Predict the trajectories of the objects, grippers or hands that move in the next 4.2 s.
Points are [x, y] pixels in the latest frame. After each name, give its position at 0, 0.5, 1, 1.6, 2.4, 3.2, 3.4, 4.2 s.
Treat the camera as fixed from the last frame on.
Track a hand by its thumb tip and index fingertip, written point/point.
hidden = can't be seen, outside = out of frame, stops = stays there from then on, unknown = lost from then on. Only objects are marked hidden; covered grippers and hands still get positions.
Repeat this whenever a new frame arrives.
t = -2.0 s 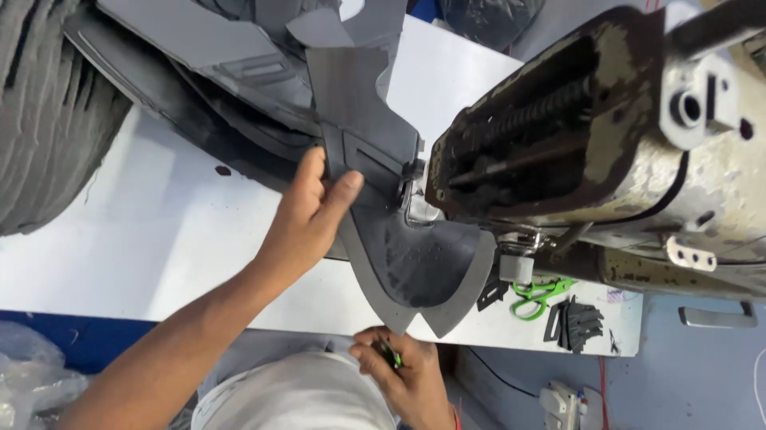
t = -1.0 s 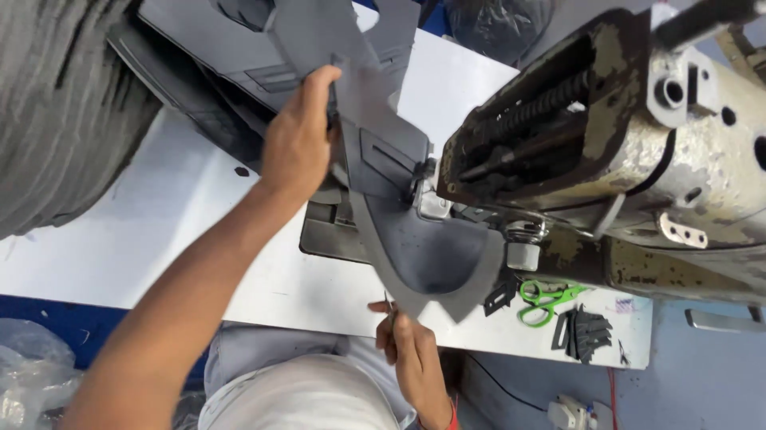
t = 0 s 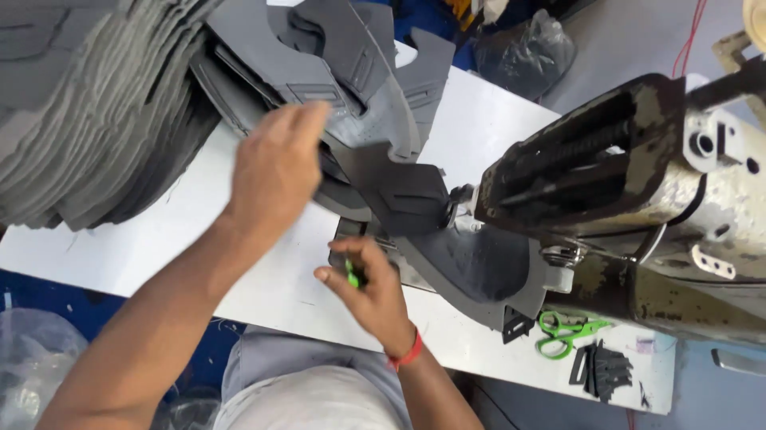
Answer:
green-handled thread snips: [352, 274] [490, 265] [500, 255] [489, 274] [493, 250] [477, 296] [505, 275] [504, 259]
grey shoe upper: [431, 227] [430, 245] [440, 236] [446, 232] [441, 201] [433, 244] [442, 247] [445, 230]
grey shoe upper: [335, 90] [355, 93] stops
left hand: [303, 136]/[318, 110] [429, 250]/[429, 195] [435, 249]/[436, 197] [434, 245]/[430, 194] [446, 181]/[443, 144] [436, 234]/[429, 180] [439, 249]/[434, 199] [443, 207]/[451, 164]
right hand: [330, 263]/[338, 246] [465, 247]/[481, 224] [472, 236]/[479, 219] [460, 260]/[479, 233] [472, 231]/[473, 245] [447, 277]/[470, 243] [475, 264]/[489, 237] [479, 243]/[484, 230]

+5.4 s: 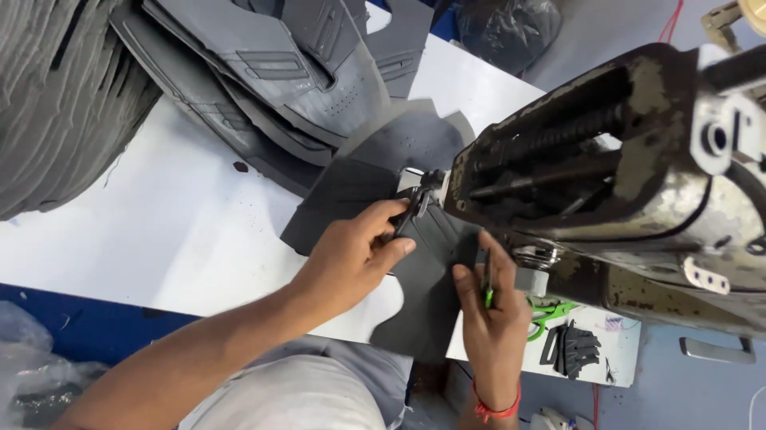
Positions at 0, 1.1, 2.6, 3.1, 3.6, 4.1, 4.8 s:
green-handled thread snips: [487, 281] [464, 277] hidden hidden [576, 372] outside [430, 370]
grey shoe upper: [419, 221] [412, 217] [404, 157] stops
grey shoe upper: hidden hidden hidden hidden hidden [391, 354] [369, 357]
small black slotted patch: hidden hidden hidden hidden [546, 328] [590, 404] [379, 348]
left hand: [410, 247]/[404, 208] [394, 235]/[390, 167] [270, 104]/[270, 40] unknown
right hand: [459, 270]/[486, 239] [432, 266]/[450, 236] [521, 223]/[513, 217] [543, 222]/[539, 219] [559, 342]/[574, 320] [582, 421]/[600, 407] [393, 360]/[406, 339]

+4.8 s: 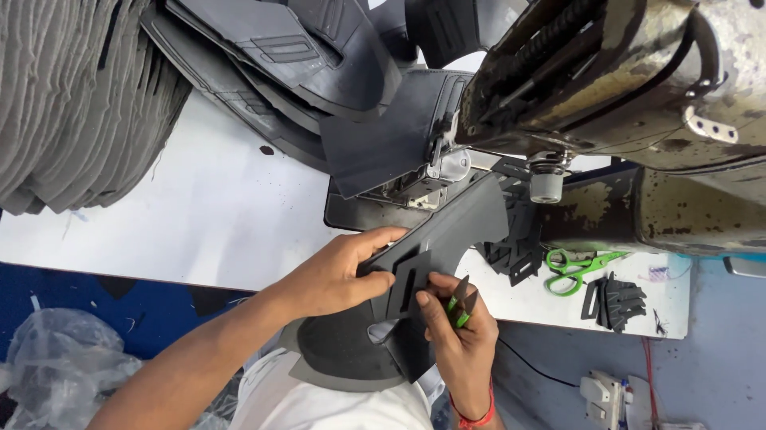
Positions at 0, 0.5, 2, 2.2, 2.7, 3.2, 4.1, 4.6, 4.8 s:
green-handled thread snips: [461, 303] [508, 306] [463, 258] [458, 254] [475, 228] [470, 227] [482, 181] [586, 277] [473, 328]
grey shoe upper: [401, 293] [409, 292] [406, 238] [406, 227] [408, 213] [412, 206] [413, 169] [429, 141] [435, 149]
small black slotted patch: [409, 284] [407, 278] [414, 227] [411, 218] [418, 201] [425, 187] [434, 137] [410, 121] [421, 117]
left hand: [390, 279]/[411, 235] [404, 277]/[417, 243] [423, 192]/[415, 189] [424, 183]/[415, 181] [433, 166]/[409, 168] [442, 178]/[425, 134] [438, 153]/[437, 77] [425, 147]/[407, 107] [428, 140]/[403, 101]
right hand: [424, 297]/[435, 278] [484, 289]/[482, 272] [425, 249]/[429, 223] [421, 241]/[427, 217] [437, 217]/[438, 196] [435, 217]/[455, 206] [451, 168]/[467, 159] [551, 250]/[568, 251] [436, 310]/[448, 303]

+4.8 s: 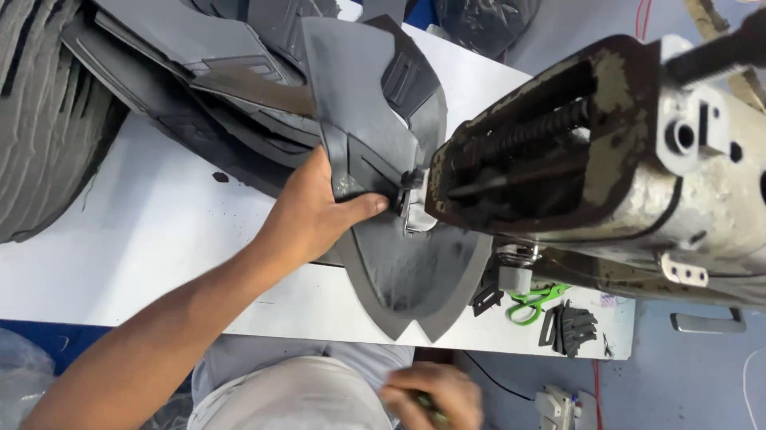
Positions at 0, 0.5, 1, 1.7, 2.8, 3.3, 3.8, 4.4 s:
green-handled thread snips: [425, 406] [373, 359] [372, 352] [277, 206] [452, 289] [439, 289] [444, 255] [496, 305]
grey shoe upper: [251, 90] [242, 57] [231, 16] [192, 107] [293, 96] stops
grey shoe upper: [389, 209] [384, 211] [376, 227] [360, 234] [388, 256] [390, 249] [382, 216] [374, 209]
small black slotted patch: [373, 173] [363, 162] [367, 183] [350, 212] hidden hidden hidden hidden
left hand: [380, 203]/[354, 152] [351, 188]/[337, 162] [316, 124]/[235, 59] [256, 198]/[224, 146] [380, 263]/[358, 209] [379, 260]/[357, 207] [389, 230]/[363, 169] [364, 209]/[336, 230]
right hand: [387, 384]/[400, 378] [342, 356]/[345, 349] [344, 352]/[344, 352] [287, 218]/[283, 236] [423, 279]/[442, 244] [409, 279]/[435, 243] [418, 239]/[425, 220] [471, 267]/[482, 254]

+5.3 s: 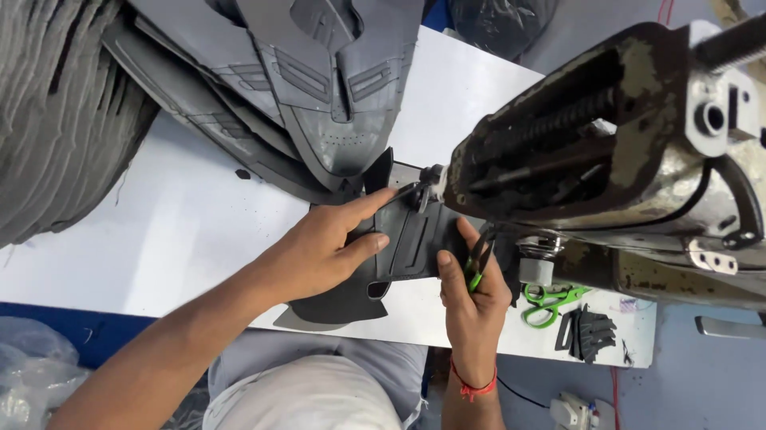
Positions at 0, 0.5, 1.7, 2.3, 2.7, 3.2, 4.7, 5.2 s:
green-handled thread snips: [479, 259] [477, 258] hidden [475, 281] [441, 297] [480, 266] hidden [576, 342]
grey shoe upper: [395, 245] [397, 238] [408, 205] [414, 232] [413, 231] [404, 227] [394, 175] [394, 175]
left hand: [386, 243]/[391, 191] [393, 223]/[400, 172] [410, 247]/[396, 213] [404, 217]/[400, 210] [392, 256]/[382, 190] [392, 233]/[393, 166] unknown
right hand: [442, 255]/[460, 223] [446, 246]/[461, 221] [486, 233]/[496, 217] [445, 274]/[460, 243] [410, 287]/[430, 252] [447, 255]/[459, 230] [505, 218]/[509, 209] [557, 307]/[559, 300]

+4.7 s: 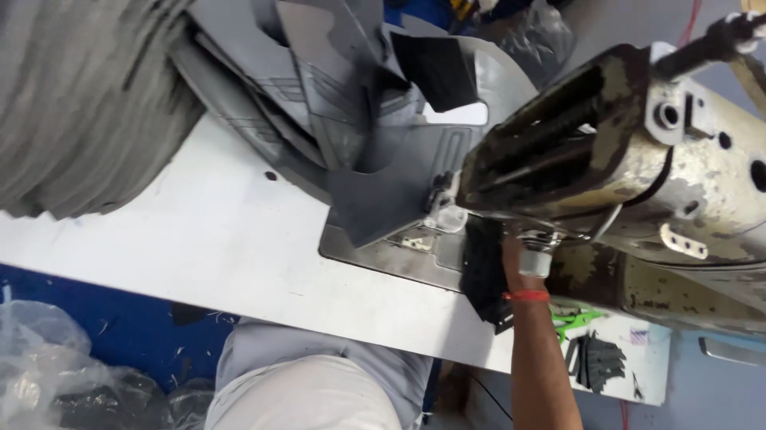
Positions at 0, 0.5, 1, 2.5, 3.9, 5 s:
green-handled thread snips: hidden [577, 342] [595, 354] [453, 354] [446, 352] [459, 292]
grey shoe upper: hidden hidden hidden [403, 329] [405, 324] [402, 266]
small black slotted patch: hidden [542, 303] [563, 306] [413, 317] [409, 318] [412, 253]
right hand: [515, 230]/[519, 222] [559, 306]/[562, 300] [562, 323]/[575, 306] [422, 341]/[433, 321] [414, 341]/[418, 316] [420, 279]/[429, 254]

